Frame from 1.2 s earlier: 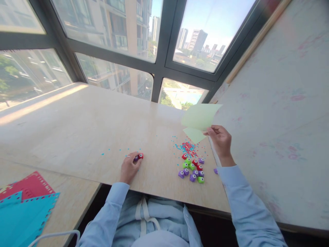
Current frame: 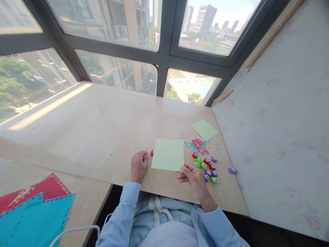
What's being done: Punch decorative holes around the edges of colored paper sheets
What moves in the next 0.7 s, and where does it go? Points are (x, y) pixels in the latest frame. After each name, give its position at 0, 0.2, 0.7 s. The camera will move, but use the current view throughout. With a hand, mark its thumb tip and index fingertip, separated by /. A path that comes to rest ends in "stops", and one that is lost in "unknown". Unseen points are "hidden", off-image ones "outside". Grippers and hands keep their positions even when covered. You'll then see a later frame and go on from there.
light green paper sheet: (168, 155) (172, 155) (186, 155)
left hand: (147, 155)/(147, 154) (152, 157)/(147, 150) (155, 155)/(154, 149)
right hand: (182, 166)/(181, 165) (183, 170)/(181, 170) (194, 174)/(192, 173)

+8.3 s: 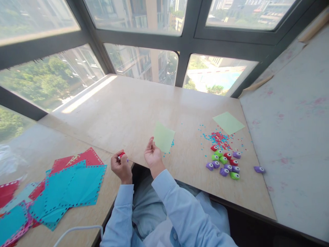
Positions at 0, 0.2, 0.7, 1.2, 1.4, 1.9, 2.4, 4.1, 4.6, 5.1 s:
light green paper sheet: (163, 137) (170, 139) (195, 130) (153, 148) (144, 153) (153, 152) (167, 147) hidden (188, 120) (179, 136)
right hand: (153, 143)/(153, 138) (159, 144)/(159, 139) (187, 139)/(188, 134) (147, 161)/(147, 160) (139, 166)/(139, 164) (146, 165)/(145, 163) (160, 159)/(160, 157) unknown

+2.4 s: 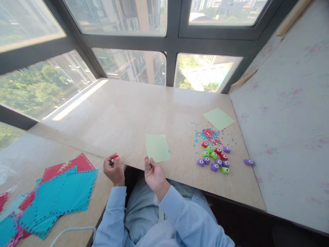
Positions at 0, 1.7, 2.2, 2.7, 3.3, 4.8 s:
light green paper sheet: (157, 148) hidden (178, 119) (168, 136) (176, 151) (166, 149)
red craft punch: (115, 158) (115, 157) (116, 157) (115, 156) (145, 144) (151, 141)
purple craft punch: (112, 163) (112, 162) (113, 162) (114, 161) (142, 150) hidden
left hand: (117, 158)/(115, 154) (118, 157)/(116, 154) (118, 157)/(116, 154) (119, 155)/(117, 153) (148, 145)/(145, 143) (151, 143)/(152, 140)

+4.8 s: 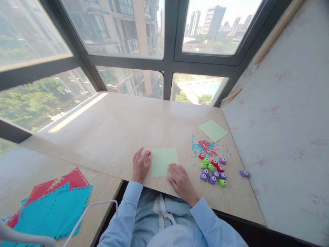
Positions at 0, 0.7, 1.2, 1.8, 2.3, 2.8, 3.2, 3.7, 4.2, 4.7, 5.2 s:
light green paper sheet: (164, 161) (169, 164) (169, 164) (169, 164) (170, 167) (174, 175) (174, 175) (176, 174) (177, 164) (175, 161) (173, 160)
red craft punch: (149, 154) (146, 148) stops
purple craft punch: hidden (142, 157) (148, 160) (151, 160) (155, 158) stops
left hand: (149, 156)/(150, 152) (145, 158)/(141, 150) (150, 162)/(147, 156) (152, 162)/(152, 156) (155, 161)/(157, 155) stops
right hand: (170, 177)/(166, 169) (177, 177)/(173, 173) (177, 177)/(173, 174) (177, 179)/(173, 172) (167, 195)/(165, 177) (171, 190)/(167, 189) (174, 187)/(169, 185) (160, 191)/(160, 176) (168, 173)/(164, 167) (164, 169)/(161, 165) (161, 169)/(159, 166)

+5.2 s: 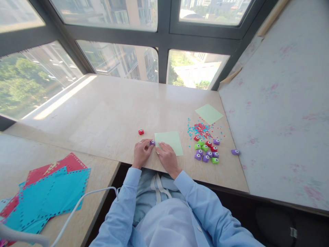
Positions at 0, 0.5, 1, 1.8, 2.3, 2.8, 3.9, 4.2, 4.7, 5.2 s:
light green paper sheet: (169, 143) (168, 142) (168, 142) (169, 143) (169, 143) (169, 143) (166, 140) (166, 145) (166, 149) (166, 150)
right hand: (157, 151)/(155, 148) (157, 150)/(155, 147) (158, 150)/(155, 148) (160, 151)/(155, 148) (159, 151)/(154, 148) (159, 151)/(155, 148) (156, 150)/(153, 147) (155, 155)/(153, 153) (153, 167)/(152, 157) (158, 146)/(158, 139)

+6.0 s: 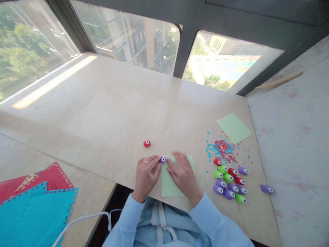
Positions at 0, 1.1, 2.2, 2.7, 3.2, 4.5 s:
left hand: (160, 163)/(162, 157) (161, 159)/(163, 155) (161, 160)/(163, 154) (162, 160)/(163, 154) (160, 160)/(159, 152) (166, 157)/(154, 156)
right hand: (169, 168)/(166, 158) (170, 167)/(166, 160) (170, 165)/(167, 158) (170, 166)/(167, 158) (170, 168)/(169, 159) (196, 192)/(191, 183)

